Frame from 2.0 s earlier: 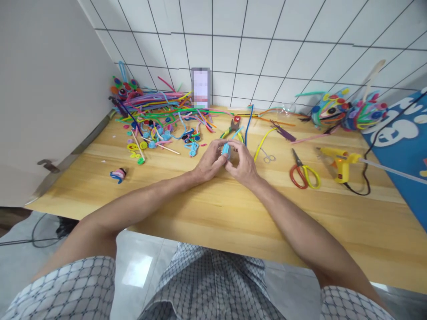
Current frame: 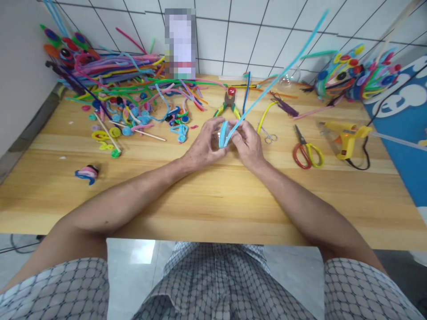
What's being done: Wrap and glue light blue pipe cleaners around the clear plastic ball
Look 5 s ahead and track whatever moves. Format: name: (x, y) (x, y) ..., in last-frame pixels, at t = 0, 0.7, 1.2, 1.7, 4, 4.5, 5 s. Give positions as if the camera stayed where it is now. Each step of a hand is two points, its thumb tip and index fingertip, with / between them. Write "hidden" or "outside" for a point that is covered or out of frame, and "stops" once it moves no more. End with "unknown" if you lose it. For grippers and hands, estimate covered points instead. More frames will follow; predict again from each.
yellow hot glue gun: (346, 137) (346, 137) (350, 133) (349, 122) (279, 128) stops
right hand: (230, 132)/(226, 125) (250, 121)/(250, 116) (348, 146)/(356, 150) (334, 131)/(341, 134) (262, 136)/(266, 136) stops

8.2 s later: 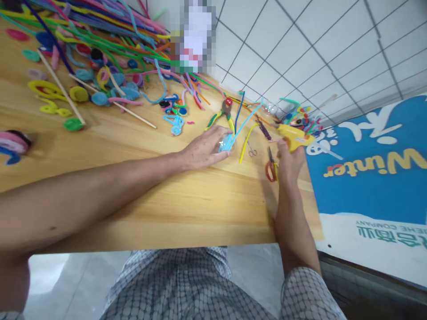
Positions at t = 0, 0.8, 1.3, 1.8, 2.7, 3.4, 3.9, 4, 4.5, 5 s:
yellow hot glue gun: (295, 137) (298, 160) stops
right hand: (272, 142)/(275, 142) (284, 170)/(290, 172) (235, 130)/(238, 131) (229, 134)/(238, 138) (230, 135)/(236, 139) (232, 134)/(235, 140) (235, 130)/(239, 143) (234, 131)/(239, 142) (234, 133)/(239, 143) (228, 142)/(234, 141)

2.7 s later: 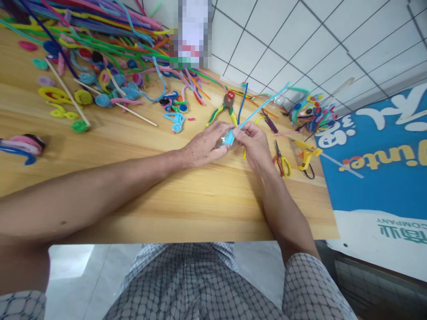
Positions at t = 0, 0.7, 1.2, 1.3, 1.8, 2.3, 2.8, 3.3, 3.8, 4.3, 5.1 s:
left hand: (226, 149)/(239, 130) (225, 151)/(235, 129) (225, 152)/(237, 131) (224, 152)/(237, 132) (224, 153)/(237, 132) (224, 153)/(237, 133) (224, 154)/(238, 133) (226, 148)/(237, 133) (220, 157)/(237, 130) (219, 157)/(239, 131) (228, 152)/(239, 137)

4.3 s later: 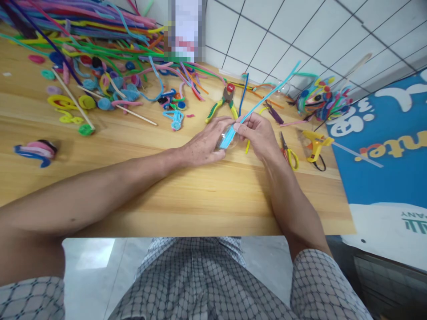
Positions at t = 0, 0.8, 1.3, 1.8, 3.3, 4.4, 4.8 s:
clear plastic ball wrapped with light blue pipe cleaner: (227, 138) (229, 136) (231, 137) (231, 139) (224, 130) (219, 132) (219, 132)
left hand: (220, 153)/(238, 124) (228, 146)/(239, 130) (226, 147)/(235, 138) (225, 149)/(240, 134) (222, 132)/(227, 120) (221, 130)/(222, 123) (221, 129)/(222, 120)
right hand: (228, 124)/(236, 124) (229, 123)/(235, 125) (232, 117)/(239, 129) (233, 120)/(237, 129) (224, 136)/(224, 121) (221, 143)/(220, 126) (220, 143)/(218, 127)

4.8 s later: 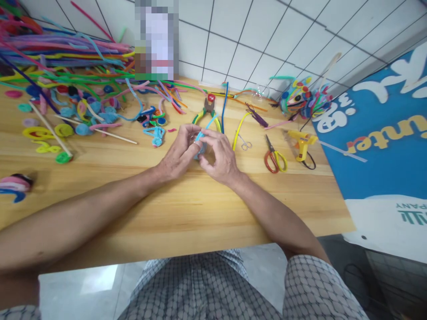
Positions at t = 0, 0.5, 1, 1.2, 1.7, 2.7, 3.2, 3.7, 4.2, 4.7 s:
right hand: (204, 154)/(198, 139) (203, 152)/(200, 137) (203, 153)/(200, 136) (204, 153)/(200, 136) (204, 153)/(201, 134) (204, 155)/(200, 132) (203, 153)/(200, 132) (203, 154)/(201, 132) (203, 152)/(202, 130) (202, 152)/(204, 125)

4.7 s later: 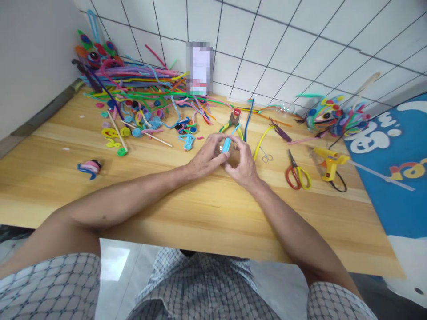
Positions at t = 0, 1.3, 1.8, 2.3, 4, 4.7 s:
yellow hot glue gun: (331, 162) (331, 162) (331, 162) (331, 162) (322, 142) (270, 147)
right hand: (223, 160)/(230, 137) (226, 161)/(229, 140) (226, 162)/(227, 141) (224, 162)/(224, 140) (314, 146)/(314, 153) (256, 153)/(265, 156)

